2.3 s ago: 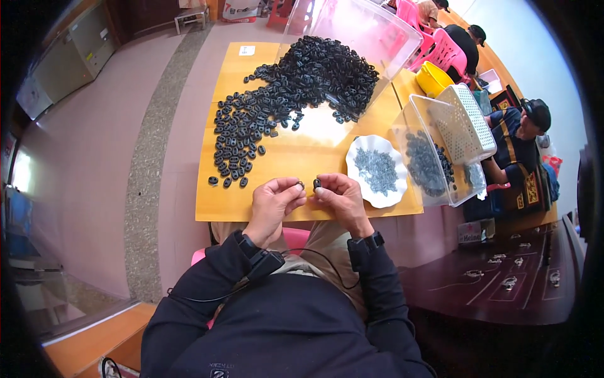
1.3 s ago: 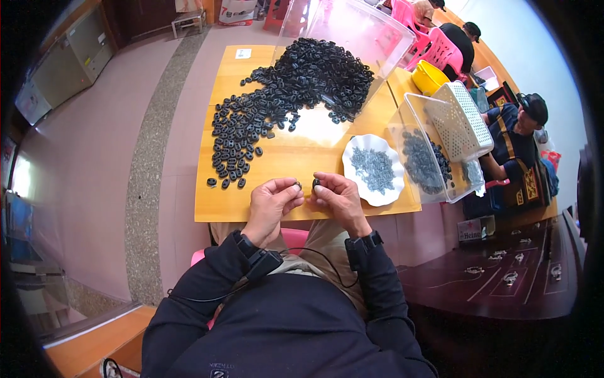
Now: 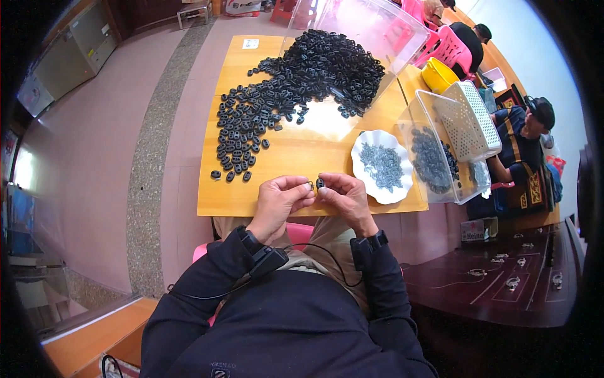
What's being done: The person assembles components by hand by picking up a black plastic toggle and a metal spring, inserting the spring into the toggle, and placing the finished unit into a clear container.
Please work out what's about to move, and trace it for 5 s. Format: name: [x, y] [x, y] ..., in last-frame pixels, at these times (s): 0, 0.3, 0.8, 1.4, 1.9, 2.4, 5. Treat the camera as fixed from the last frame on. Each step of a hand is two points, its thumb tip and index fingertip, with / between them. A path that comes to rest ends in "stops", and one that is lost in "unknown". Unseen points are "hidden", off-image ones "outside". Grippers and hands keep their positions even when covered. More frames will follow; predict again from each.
right hand: [323, 189]/[319, 176] [321, 191]/[317, 178] [322, 193]/[317, 180] [322, 196]/[316, 184] [417, 165]/[420, 153] [368, 132]/[368, 127] [318, 123]/[316, 121]

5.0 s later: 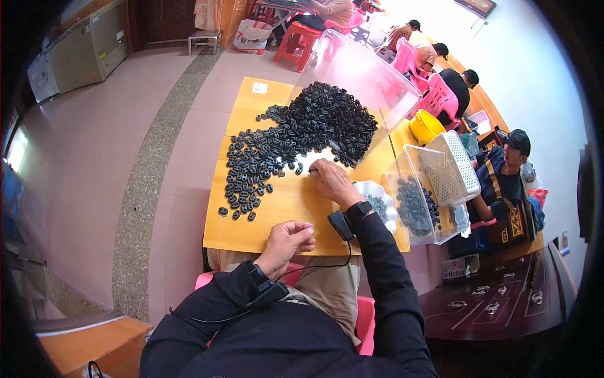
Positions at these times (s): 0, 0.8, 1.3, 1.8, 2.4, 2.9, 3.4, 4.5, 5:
small metal spring: hidden [306, 217] [302, 217] [304, 219] [305, 220] [306, 223] hidden hidden [314, 234]
left hand: [311, 230]/[312, 229] [303, 219]/[306, 219] [299, 217]/[302, 220] [301, 219]/[304, 219] stops
right hand: [316, 172]/[314, 169] [309, 221]/[306, 214] [350, 202]/[351, 197] [362, 216]/[361, 216] [361, 217]/[361, 216] [364, 215]/[366, 214] [364, 214]/[363, 211] [365, 216]/[365, 216] [347, 227]/[347, 224]

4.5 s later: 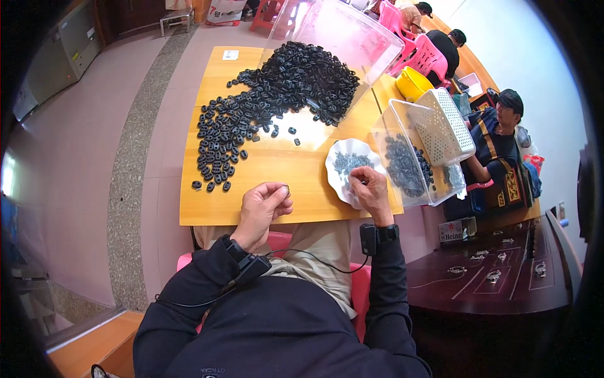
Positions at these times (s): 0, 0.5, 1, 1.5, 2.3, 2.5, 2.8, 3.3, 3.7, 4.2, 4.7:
right hand: [352, 178]/[352, 177] [332, 190]/[331, 186] [307, 208]/[306, 205] [305, 203]/[305, 202] [306, 204]/[308, 202] [305, 205]/[306, 200] [305, 205]/[306, 201] [303, 210]/[304, 205] [304, 208]/[304, 203] [306, 212]/[304, 199] [301, 210]/[300, 199]

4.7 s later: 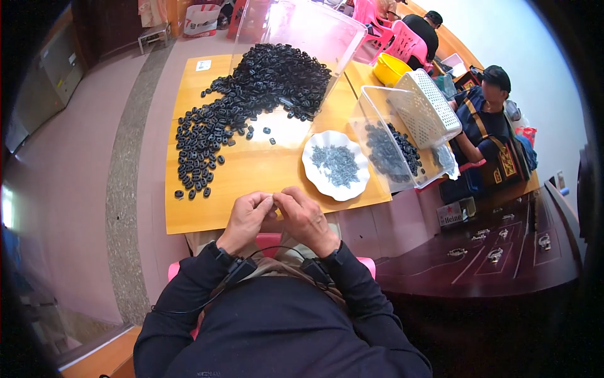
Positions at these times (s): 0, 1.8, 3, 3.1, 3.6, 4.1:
right hand: [281, 208]/[278, 197] [317, 196]/[319, 188] [290, 215]/[292, 211] [289, 213]/[291, 209] [288, 211]/[289, 208] [291, 206]/[293, 210]

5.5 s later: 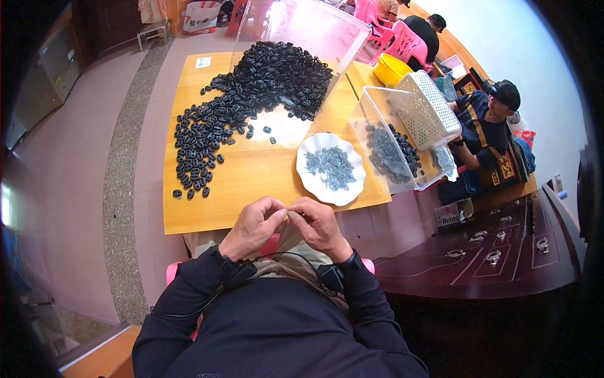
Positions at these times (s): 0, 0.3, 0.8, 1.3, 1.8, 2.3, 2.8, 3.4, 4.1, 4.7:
left hand: [284, 212]/[284, 212] [285, 214]/[285, 216] [285, 215]/[285, 218] [284, 216]/[285, 217] [283, 211]/[284, 214] [278, 205]/[284, 208] [276, 202]/[280, 196] stops
right hand: [293, 214]/[291, 211] [295, 218]/[292, 211] [295, 221]/[293, 214] [292, 218]/[294, 215] [331, 184]/[333, 180] [286, 209]/[284, 202] [291, 203]/[286, 202] stops

